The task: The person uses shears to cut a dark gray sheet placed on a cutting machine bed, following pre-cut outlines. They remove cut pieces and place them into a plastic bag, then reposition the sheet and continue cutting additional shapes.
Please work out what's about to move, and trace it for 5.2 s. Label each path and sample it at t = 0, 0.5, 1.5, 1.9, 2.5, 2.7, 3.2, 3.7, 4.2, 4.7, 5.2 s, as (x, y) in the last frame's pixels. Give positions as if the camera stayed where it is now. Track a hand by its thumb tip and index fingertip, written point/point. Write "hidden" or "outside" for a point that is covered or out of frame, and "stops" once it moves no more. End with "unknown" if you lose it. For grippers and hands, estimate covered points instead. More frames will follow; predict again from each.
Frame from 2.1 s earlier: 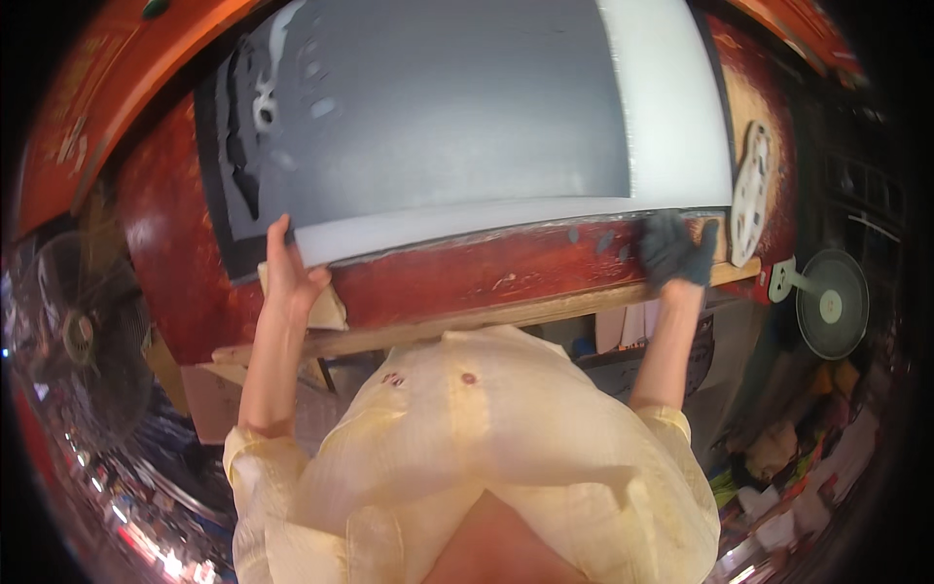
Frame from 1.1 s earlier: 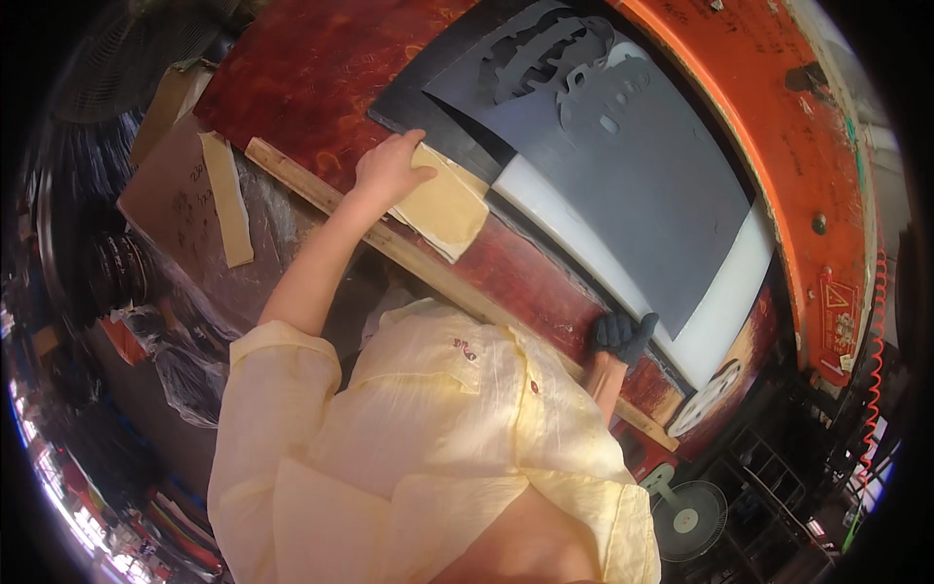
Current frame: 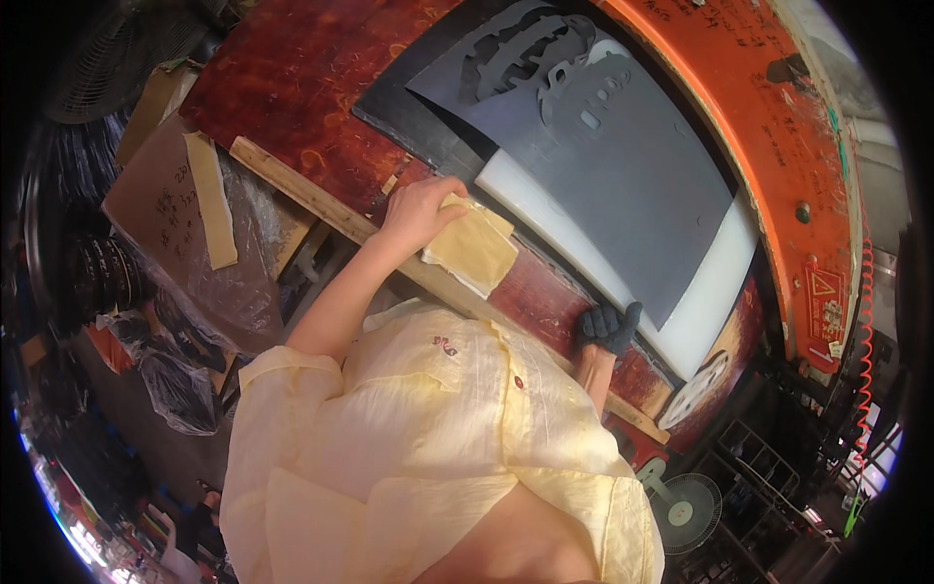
dark gray sheet: (598, 152) (598, 152) (598, 152) (598, 152) (598, 152) (598, 152) (598, 152) (604, 145) (570, 152) (578, 153) (562, 152)
folded yellow paper pad: (471, 245) (471, 242) (461, 215) (487, 197) (497, 215) stops
white oval cutting die: (695, 390) (695, 390) (695, 390) (695, 390) (695, 390) (695, 390) (695, 390) (695, 390) (695, 390) (689, 392) (686, 408)
left hand: (461, 217)/(458, 195) (451, 225)/(443, 214) (445, 182)/(456, 171) (472, 150)/(471, 131) (468, 157)/(475, 151) (466, 154)/(474, 149) (456, 176)/(465, 162) (462, 123)/(492, 102) (402, 155)/(436, 133) (559, 138)/(566, 104) (658, 185)/(665, 146)
right hand: (643, 304)/(618, 332) (642, 303)/(618, 332) (640, 304)/(616, 332) (639, 303)/(616, 332) (639, 303)/(616, 331) (635, 303)/(614, 331) (644, 281)/(668, 268) (606, 289)/(636, 281) (665, 335)/(672, 332) (680, 379)/(702, 393) (699, 400)/(695, 390)

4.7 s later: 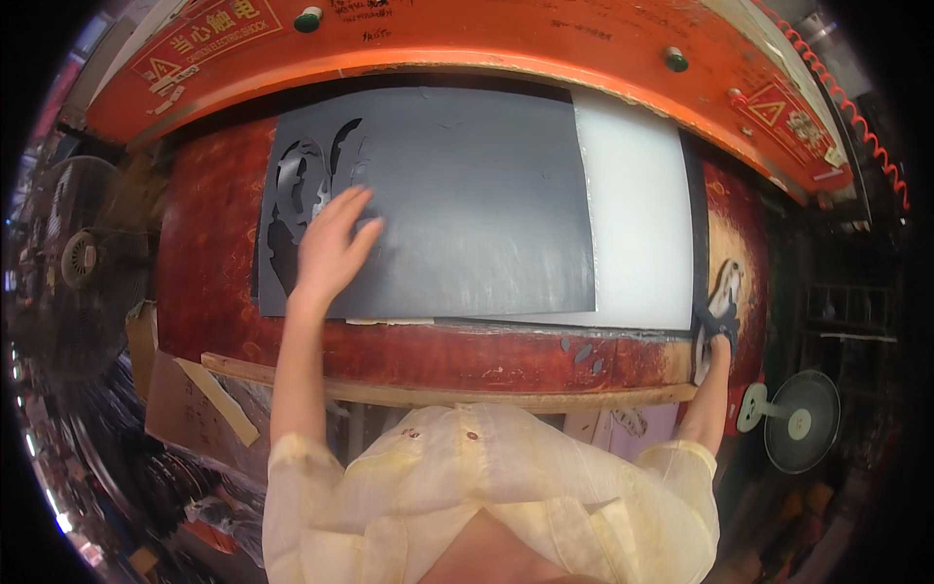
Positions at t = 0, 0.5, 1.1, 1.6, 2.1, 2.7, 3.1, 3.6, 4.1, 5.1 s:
dark gray sheet: (430, 201) (428, 205) (403, 192) stops
white oval cutting die: (719, 314) (727, 331) (549, 227) (397, 220) (384, 204) (376, 224) (376, 224) hidden hidden hidden
red wooden sliding table: (452, 248) (452, 248) (452, 248) (401, 229) (379, 244) (390, 275) (407, 303) (399, 353) (399, 353) (400, 281)
left hand: (372, 227)/(361, 193) (520, 165)/(501, 125) (357, 360)/(359, 352) (356, 357)/(355, 351) (359, 358)/(358, 350) (364, 348)/(360, 346) (371, 349)/(356, 339) (392, 378)/(385, 370) (417, 428)/(418, 421) (373, 315)/(356, 296)
right hand: (702, 309)/(736, 304) (734, 315)/(726, 306) (552, 206)/(563, 172) (384, 218)/(431, 171) (372, 192)/(416, 150) (474, 280)/(491, 253) (538, 260)/(542, 251) (652, 219)/(647, 216) (544, 402)/(545, 392) (482, 321)/(495, 297)

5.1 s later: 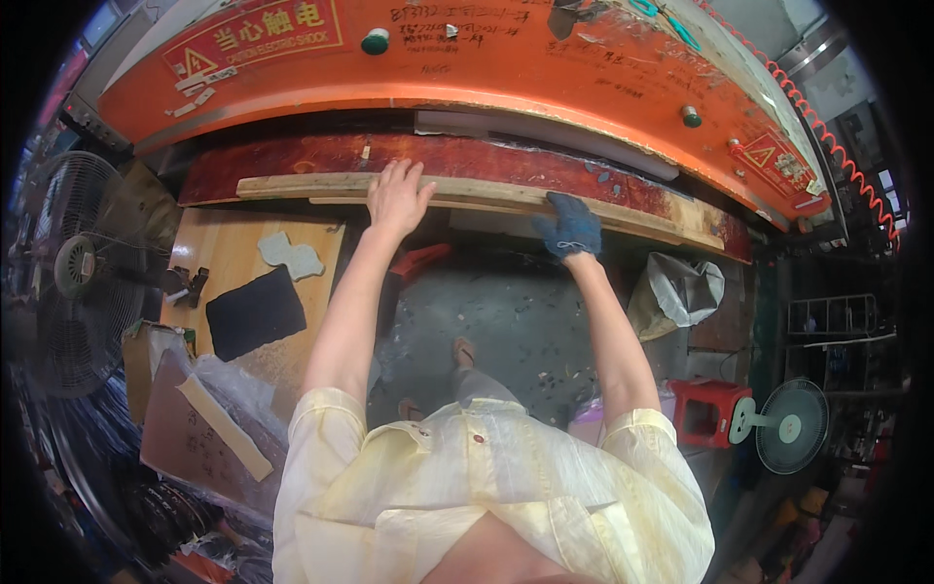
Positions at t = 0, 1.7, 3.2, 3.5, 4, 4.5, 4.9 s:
dark gray sheet: (471, 121) (471, 121) (471, 121) (442, 226) (449, 239) stops
white oval cutting die: hidden (506, 222) (614, 252) stops
gray perforated cut piece: hidden hidden (459, 242) (459, 222) (458, 247) (456, 240) (454, 247)
red wooden sliding table: (467, 165) (456, 271) stops
left hand: (431, 187)/(417, 170) (410, 367)/(404, 371) (426, 290)/(422, 284) (472, 328)/(463, 320) (465, 329)/(465, 324) (463, 324)/(455, 314) (470, 313)/(453, 319)
right hand: (539, 216)/(553, 197) (541, 224)/(498, 186) (460, 329)/(466, 312) (500, 223)/(496, 217) (472, 328)/(478, 311) (521, 308)/(504, 289) (682, 25)/(692, 26)

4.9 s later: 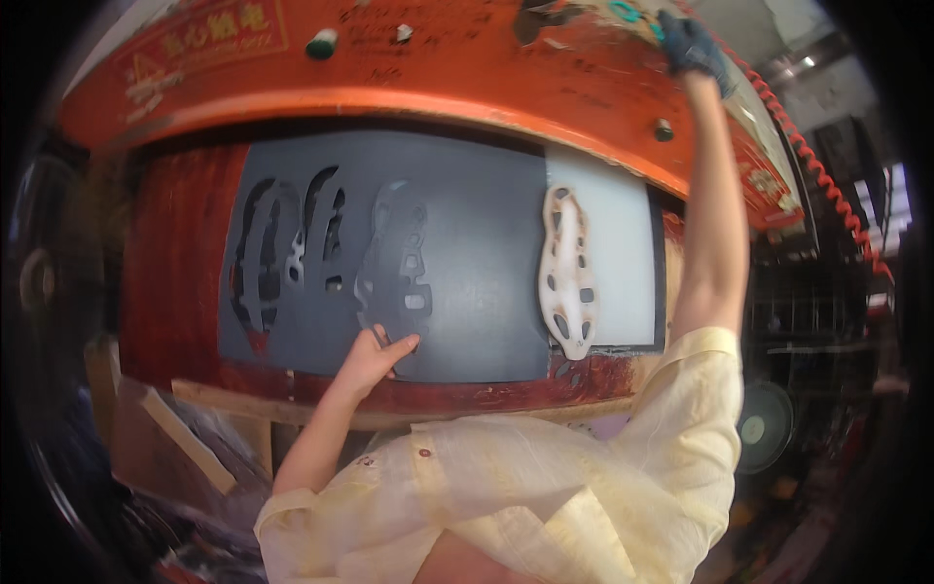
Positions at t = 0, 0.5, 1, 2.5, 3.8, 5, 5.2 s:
teal-handled shears: (639, 18) (655, 34) (670, 52) (424, 339) (383, 387) (397, 387) (396, 387)
left hand: (413, 340)/(397, 344) (409, 333)/(391, 344) (409, 331)/(412, 331) (406, 332)/(413, 326) (402, 343)/(388, 351) (403, 342)/(391, 344) (403, 340)/(391, 340)

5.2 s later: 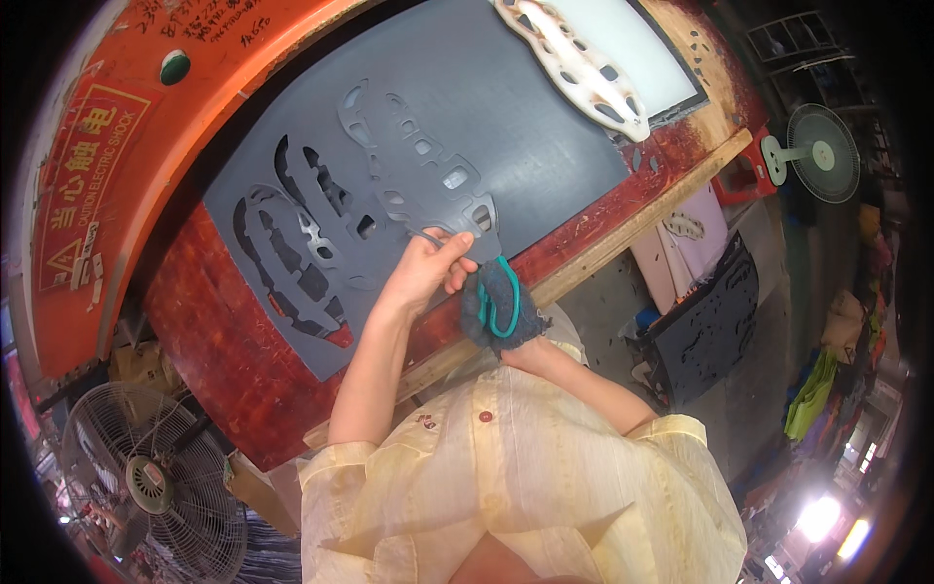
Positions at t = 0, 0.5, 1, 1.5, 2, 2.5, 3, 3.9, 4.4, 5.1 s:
teal-handled shears: (496, 280) (548, 224) (481, 118) (693, 64) (706, 122) stops
gray perforated cut piece: (420, 168) (415, 165) (332, 175) (414, 178) (420, 178) (405, 152) (425, 168) (392, 189) (410, 187) (425, 181)
left hand: (470, 231)/(458, 241) (472, 217)/(475, 229) (303, 236)/(321, 219) (448, 237)/(442, 226) (395, 190)/(404, 185) (396, 148)/(399, 162) (376, 172)/(402, 173) (328, 264)/(358, 222) (426, 219)/(409, 204) (448, 190)/(444, 190)
right hand: (487, 280)/(479, 295) (537, 226)/(549, 223) (484, 128)/(499, 110) (679, 64)/(692, 75) (501, 85)/(491, 107) (469, 227)/(461, 220) (462, 117)/(459, 128) (367, 140)/(391, 143) (431, 139)/(411, 146) (505, 205)/(472, 176)

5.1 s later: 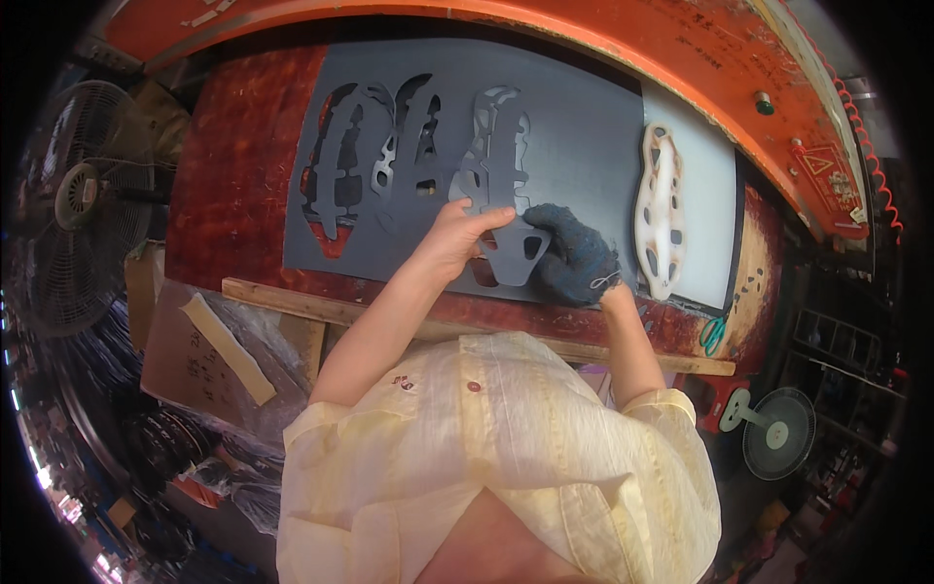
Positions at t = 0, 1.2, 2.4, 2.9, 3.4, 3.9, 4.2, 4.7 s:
teal-handled shears: (711, 331) (711, 331) (711, 331) (711, 331) (711, 327) (712, 323) (712, 322) (743, 313)
gray perforated cut piece: (499, 190) (492, 174) (465, 156) (478, 168) (419, 188) (482, 174) (486, 164) (450, 165)
left hand: (508, 210)/(503, 208) (515, 205)/(500, 207) (472, 205)/(472, 192) (477, 212)/(485, 201) (456, 204)/(436, 202) (427, 205)/(434, 203) (432, 201)/(443, 195) (436, 204)/(436, 195)
right hand: (533, 255)/(532, 216) (534, 246)/(517, 217) (478, 196)/(472, 182) (492, 212)/(492, 199) (686, 128)/(674, 142) (724, 303)/(715, 310) (707, 329)/(712, 338) (730, 310)/(731, 302)

